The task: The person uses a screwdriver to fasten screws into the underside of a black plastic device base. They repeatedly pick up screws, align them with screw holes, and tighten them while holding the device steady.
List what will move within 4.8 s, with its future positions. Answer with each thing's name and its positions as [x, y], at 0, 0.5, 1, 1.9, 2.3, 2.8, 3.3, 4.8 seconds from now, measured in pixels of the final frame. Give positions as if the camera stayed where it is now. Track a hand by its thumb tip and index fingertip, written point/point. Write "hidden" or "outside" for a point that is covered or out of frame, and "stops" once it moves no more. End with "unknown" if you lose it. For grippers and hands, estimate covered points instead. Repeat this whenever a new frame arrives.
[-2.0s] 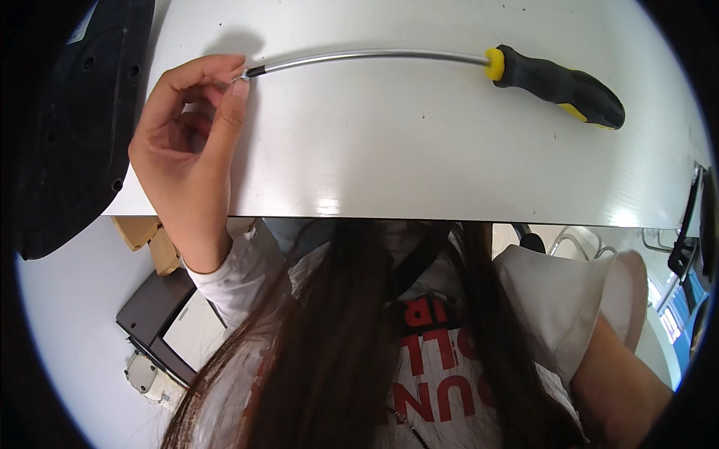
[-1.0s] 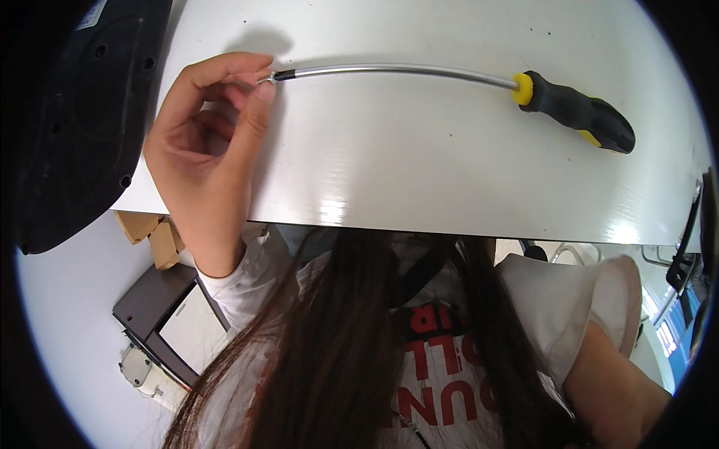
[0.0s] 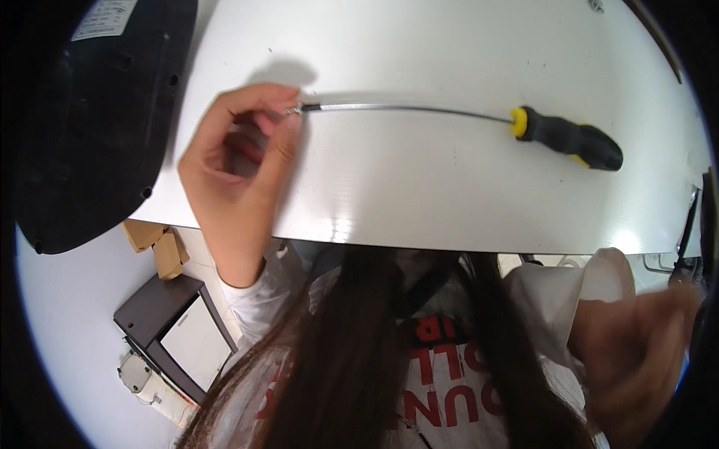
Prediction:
black and yellow screwdriver: [506, 120] [519, 143] [492, 76] outside outside outside hidden hidden
white appliance with black plastic base: [95, 107] [95, 107] [95, 107] [113, 99] [126, 99] [113, 93] [110, 90] hidden
small silver screw: [295, 110] [309, 120] [184, 5] hidden hidden hidden hidden hidden
left hand: [302, 114]/[296, 92] [307, 135]/[300, 103] [141, 215]/[92, 216] [113, 214]/[91, 225] [142, 199]/[100, 231] [111, 214]/[94, 217] [104, 204]/[93, 204] unknown
right hand: outside [577, 195]/[595, 148] [559, 193]/[600, 124] unknown

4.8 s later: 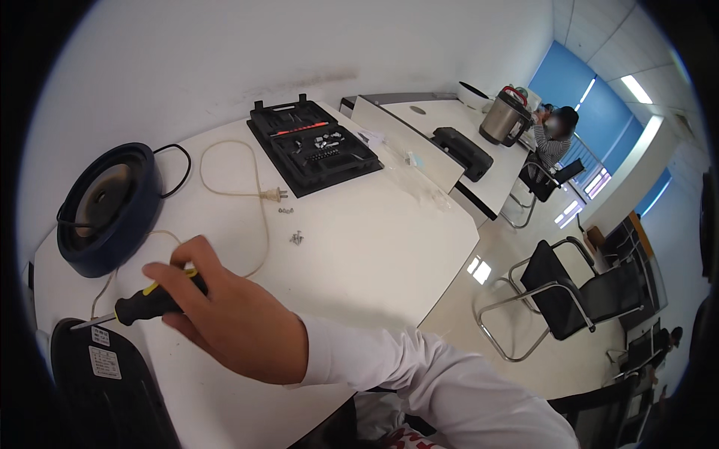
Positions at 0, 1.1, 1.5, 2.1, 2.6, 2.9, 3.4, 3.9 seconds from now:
black and yellow screwdriver: [115, 315] [119, 291] [117, 301] [108, 307] [107, 312] [108, 318] [103, 300] [102, 309]
right hand: [178, 325]/[166, 282] [198, 283]/[156, 237] [177, 286]/[168, 246] [180, 300]/[148, 267] [168, 314]/[152, 259] [199, 325]/[144, 279] [186, 296]/[137, 239] [186, 311]/[142, 258]

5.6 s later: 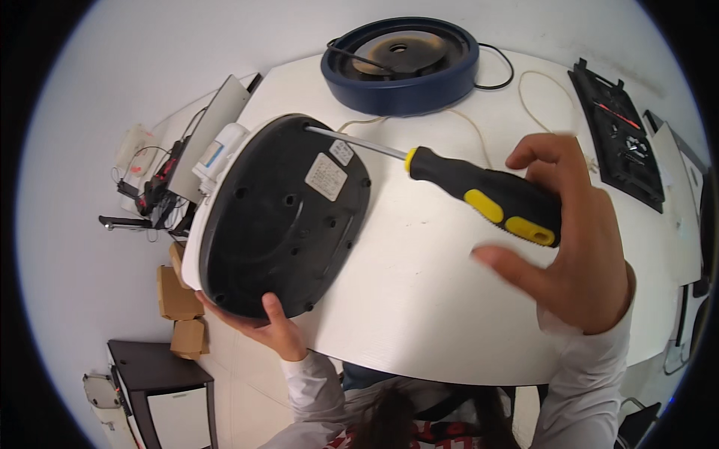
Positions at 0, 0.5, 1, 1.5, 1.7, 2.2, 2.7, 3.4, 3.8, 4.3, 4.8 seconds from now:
black and yellow screwdriver: [403, 157] [370, 146] [376, 152] [380, 157] [391, 143] [387, 151] [389, 152] [400, 139] [400, 138] [396, 146] [393, 146]
right hand: [496, 239]/[527, 172] [471, 218]/[500, 170] [492, 219]/[513, 172] [477, 243]/[510, 162] [497, 200]/[527, 158] [496, 228]/[503, 169] [491, 217]/[515, 153] [493, 203]/[507, 145] [502, 163]/[502, 162] [481, 200]/[485, 153] [474, 202]/[496, 155]

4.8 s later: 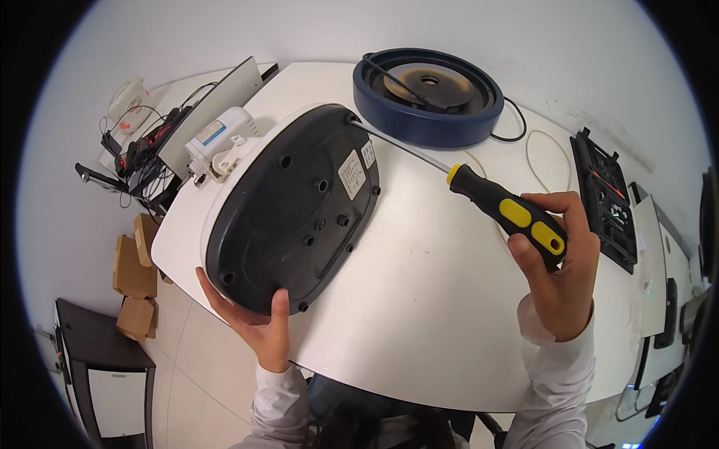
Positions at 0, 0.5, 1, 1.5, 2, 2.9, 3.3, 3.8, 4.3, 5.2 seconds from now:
black and yellow screwdriver: [446, 171] [453, 173] [502, 214] [517, 341] [518, 334] [518, 334] [518, 334] [521, 336] [502, 352] [497, 351]
white appliance with black plastic base: [291, 208] [294, 213] [309, 218] [310, 217] [310, 216] [300, 217] stops
small silver screw: hidden hidden hidden hidden hidden hidden [426, 375] [385, 337] [387, 340] [392, 344]
left hand: [287, 288]/[195, 268] [289, 287]/[199, 268] [295, 291]/[207, 268] [284, 295]/[204, 268] [270, 287]/[201, 267] [410, 380]/[411, 374] [423, 377]/[426, 370] [378, 341]/[383, 333] [381, 342]/[382, 333] [383, 344]/[388, 339]
right hand: [506, 237]/[530, 201] [535, 218]/[546, 234] [586, 295]/[604, 268] [537, 378]/[552, 358] [570, 287]/[576, 273] [412, 386]/[421, 380] [426, 378]/[435, 369] [531, 355]/[541, 330] [514, 356]/[511, 342] [511, 353]/[507, 341]

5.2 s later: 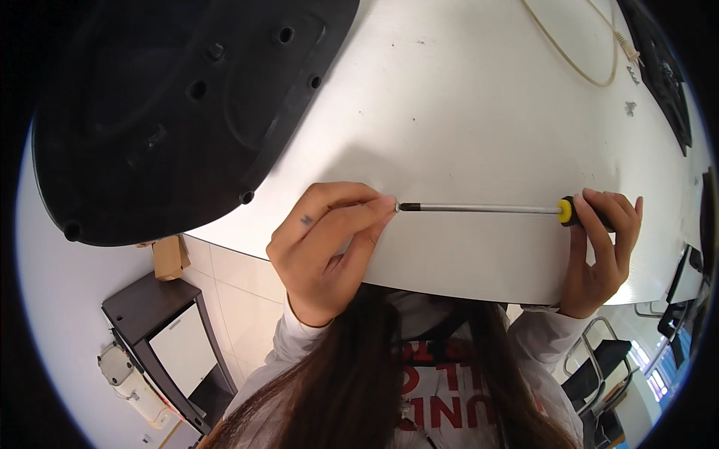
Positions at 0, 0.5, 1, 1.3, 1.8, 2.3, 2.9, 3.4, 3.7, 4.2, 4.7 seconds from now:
black and yellow screwdriver: [555, 211] [547, 209] [545, 206] [471, 242] [444, 215] [452, 177] [454, 120] [440, 61] [451, 42] [526, 14] outside
small silver screw: [395, 207] [391, 199] [394, 105] [189, 118] outside outside hidden hidden hidden hidden hidden
left hand: [383, 208]/[386, 199] [373, 206]/[379, 191] [364, 208]/[352, 161] [484, 256]/[475, 199] [370, 201]/[448, 183] [353, 173]/[443, 148] [290, 111]/[445, 71] [290, 63]/[429, 17] [315, 46]/[455, 11] [557, 153]/[576, 56] [679, 227]/[590, 65]
right hand: [572, 217]/[573, 201] [567, 222]/[566, 201] [552, 235]/[571, 214] [488, 272]/[513, 251] [512, 331]/[574, 287] [540, 319]/[595, 287] [565, 333]/[645, 280] [571, 318]/[671, 264] [593, 340]/[667, 239] unknown

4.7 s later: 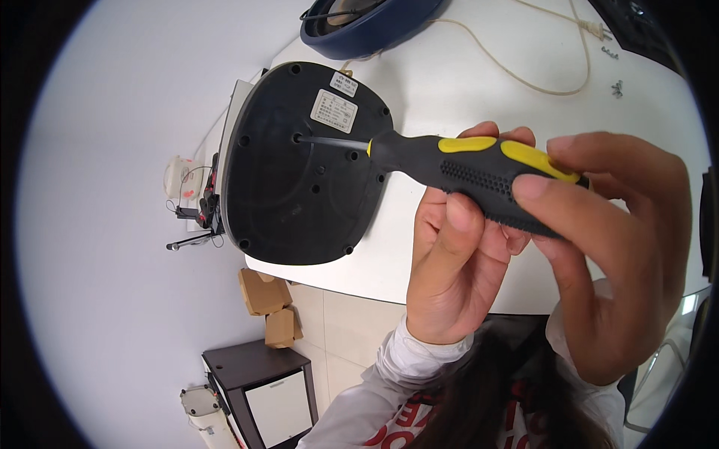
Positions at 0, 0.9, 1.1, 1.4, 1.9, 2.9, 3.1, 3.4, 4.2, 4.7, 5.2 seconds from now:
black and yellow screwdriver: [366, 147] [388, 160] [382, 150] [390, 156] [397, 154] [391, 173] [391, 165] [389, 163] [382, 154] stops
left hand: [443, 179]/[479, 115] [415, 225]/[461, 121] [454, 218]/[470, 121] [462, 214]/[476, 125] [446, 192]/[471, 124] [414, 222]/[454, 146] [425, 188]/[463, 119] [441, 215]/[481, 128] [412, 201]/[469, 111] [427, 207]/[465, 127] [402, 228]/[457, 103]
right hand: [524, 240]/[556, 146] [561, 248]/[580, 172] [533, 259]/[581, 144] [543, 241]/[561, 164] [531, 226]/[549, 155] [499, 262]/[528, 195] [516, 250]/[540, 188] [520, 241]/[552, 174] [526, 243]/[548, 163] [514, 254]/[547, 175] [487, 265]/[548, 194]

